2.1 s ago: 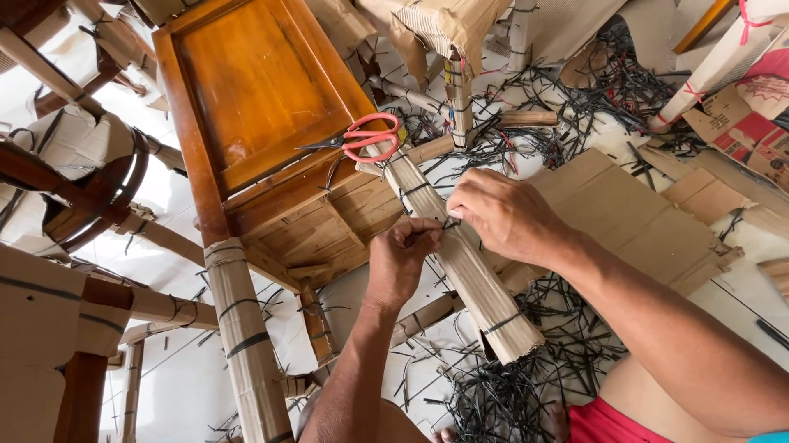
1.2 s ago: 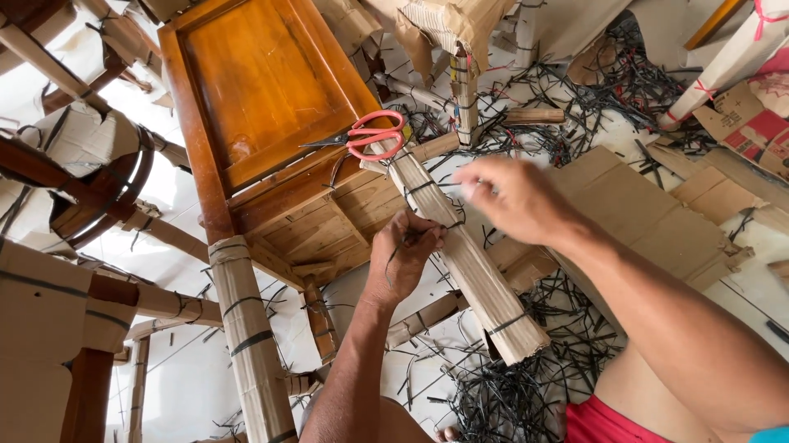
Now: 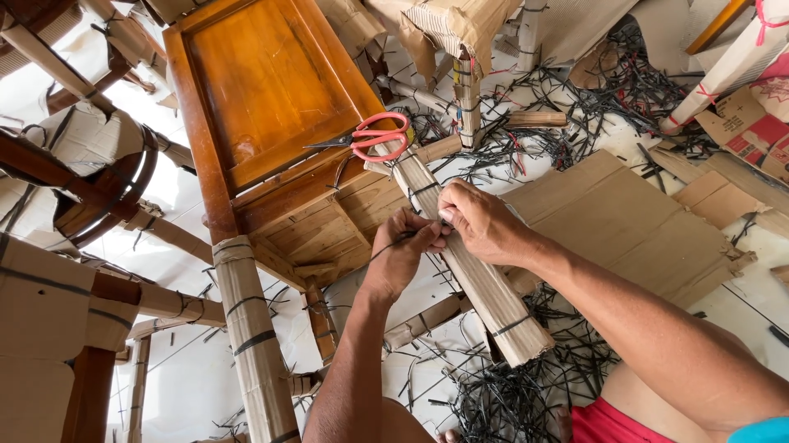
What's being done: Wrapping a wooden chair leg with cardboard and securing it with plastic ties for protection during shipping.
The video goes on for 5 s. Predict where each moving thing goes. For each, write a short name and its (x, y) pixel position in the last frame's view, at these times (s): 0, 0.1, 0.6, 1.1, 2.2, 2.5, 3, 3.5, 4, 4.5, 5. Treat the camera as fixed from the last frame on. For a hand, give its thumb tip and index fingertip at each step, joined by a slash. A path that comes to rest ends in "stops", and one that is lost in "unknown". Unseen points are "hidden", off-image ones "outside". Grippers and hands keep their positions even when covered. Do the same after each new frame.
left hand: (436, 225)/(435, 228) (437, 223)/(432, 228) (434, 232)/(421, 224) (439, 224)/(438, 224) (434, 249)/(433, 248) (433, 250)/(436, 248) (427, 243)/(432, 243) (428, 244)/(431, 244) (433, 255)/(441, 253) (413, 247)/(418, 258) (401, 226)/(401, 236)
right hand: (446, 212)/(449, 216) (447, 210)/(451, 218) (449, 218)/(450, 220) (446, 216)/(439, 217) (446, 223)/(446, 218) (444, 225)/(446, 221) (448, 218)/(443, 221) (460, 218)/(452, 215) (450, 194)/(449, 195) (403, 133)/(390, 116) (414, 162)/(404, 119)

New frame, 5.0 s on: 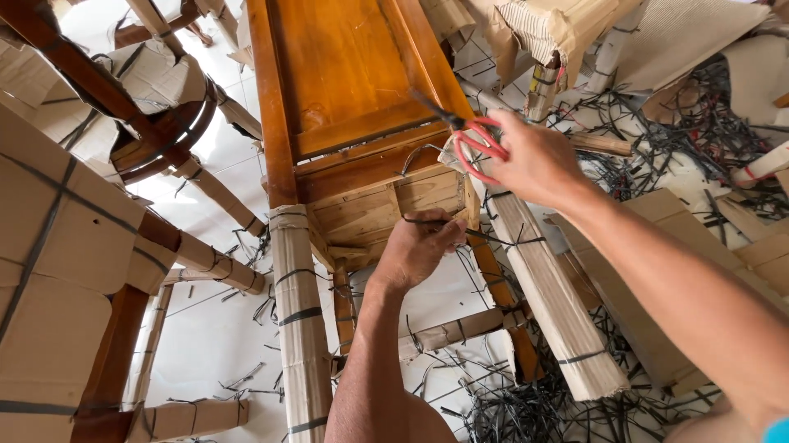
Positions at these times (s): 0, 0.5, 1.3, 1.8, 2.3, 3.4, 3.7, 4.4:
red-handled scissors: (469, 135) (558, 268) (563, 277) (554, 241) (467, 125) stops
black plastic tie: (483, 236) (481, 229) (486, 229) (522, 240) (522, 240) (520, 236) (521, 233) (526, 230)
left hand: (468, 227)/(464, 237) (460, 216)/(460, 232) (463, 209)/(468, 225) (400, 183)/(408, 201) (395, 184)/(400, 196) (523, 257)/(504, 250) (510, 240)/(502, 237) (542, 232)/(532, 239)
right hand: (491, 164)/(489, 118) (575, 306)/(575, 229) (574, 308)/(578, 248) (562, 259)/(562, 211) (469, 142)/(478, 111) (521, 205)/(523, 212) (574, 208)/(574, 232) (548, 248)/(550, 252)

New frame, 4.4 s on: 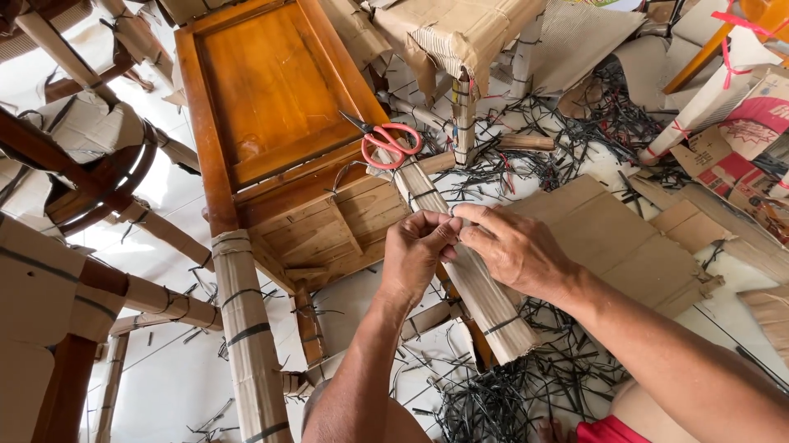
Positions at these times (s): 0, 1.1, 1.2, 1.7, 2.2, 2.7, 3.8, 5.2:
black plastic tie: (454, 221) (451, 223) (448, 222) (452, 225) (458, 224) (460, 221) (460, 219) (438, 236)
left hand: (459, 220)/(454, 228) (455, 229)/(451, 235) (453, 229)/(447, 234) (446, 236)/(453, 234) (445, 244)/(454, 236) (455, 235)/(460, 236) (452, 230)/(458, 232) (413, 209)/(420, 212)
right hand: (468, 233)/(471, 237) (465, 213)/(461, 208) (463, 218)/(460, 221) (459, 228)/(455, 222) (466, 226)/(461, 221) (469, 222)/(466, 217) (474, 210)/(470, 208) (456, 235)/(455, 243)

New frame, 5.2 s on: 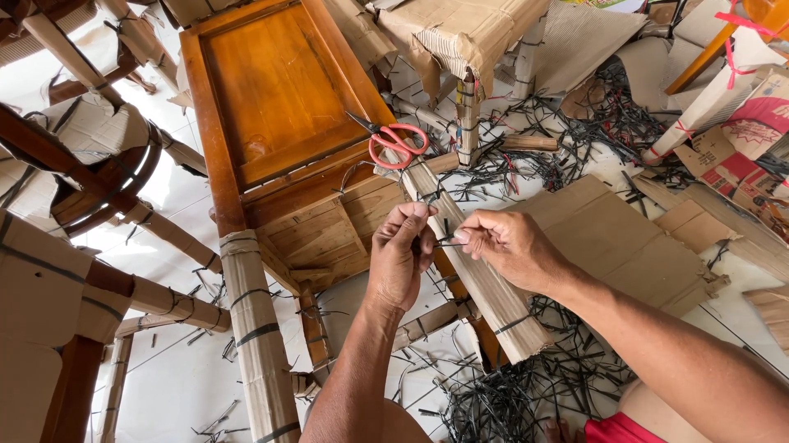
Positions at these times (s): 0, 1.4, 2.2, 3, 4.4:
black plastic tie: hidden (460, 263) (460, 304) (478, 264) (470, 255)
left hand: (421, 209)/(429, 211) (442, 280)/(448, 284) (467, 292)/(466, 294) (464, 277)/(460, 281) (470, 267)/(471, 269)
right hand: (463, 234)/(462, 243) (519, 236)/(512, 249) (487, 282)/(484, 303) (522, 258)/(493, 234) (482, 248)/(495, 258)

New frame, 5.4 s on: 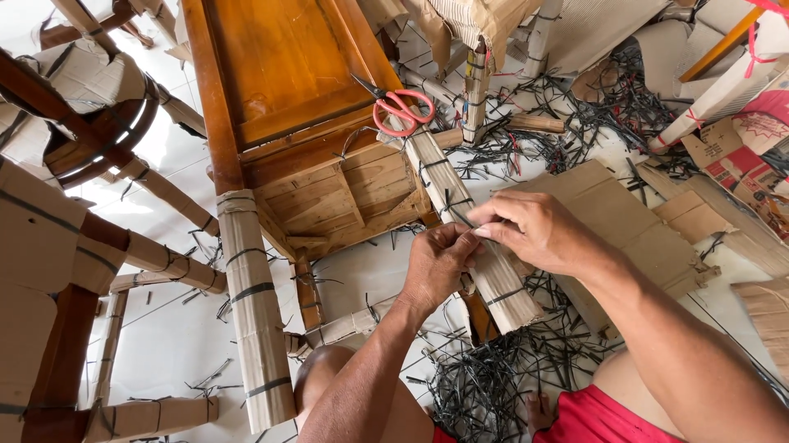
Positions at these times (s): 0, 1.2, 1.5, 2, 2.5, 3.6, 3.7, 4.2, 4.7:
black plastic tie: (472, 233) (480, 241) (481, 238) (472, 243) (476, 250) (482, 247) (471, 259) (475, 253) (490, 245)
left hand: (478, 234)/(481, 246) (470, 263)/(476, 244) (483, 249)/(478, 248) (462, 232)/(467, 243) (463, 230)/(461, 238) (462, 265)/(448, 277) (463, 265)/(449, 278) (461, 265)/(449, 280) (479, 243)/(485, 256)
right hand: (480, 227)/(482, 231) (490, 235)/(488, 250) (490, 230)/(487, 240) (488, 238)/(475, 236) (491, 238)/(503, 254) (506, 214)/(504, 228) (475, 236)/(472, 250) (491, 210)/(492, 244) (497, 200)/(500, 225)

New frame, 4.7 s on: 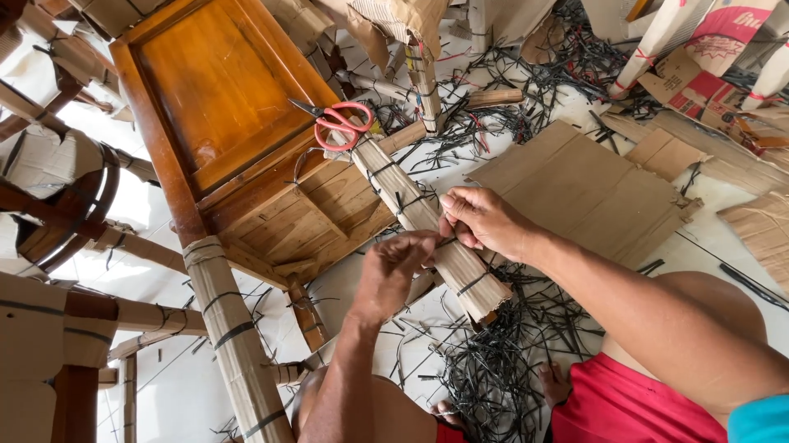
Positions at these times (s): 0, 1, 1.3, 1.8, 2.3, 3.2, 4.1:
black plastic tie: (444, 241) (435, 245) (435, 242) (428, 248) (423, 242) (432, 243) (436, 239)
left hand: (432, 242)/(442, 252) (437, 243)/(439, 247) (429, 237)/(433, 246) (425, 231)/(414, 230) (419, 240)/(405, 223) (427, 244)/(427, 247) (434, 250)/(424, 249)
right hand: (442, 195)/(451, 219) (428, 217)/(431, 230) (438, 231)/(442, 237) (436, 242)/(438, 236) (432, 241)/(427, 241) (434, 234)/(437, 243) (434, 225)/(439, 230)

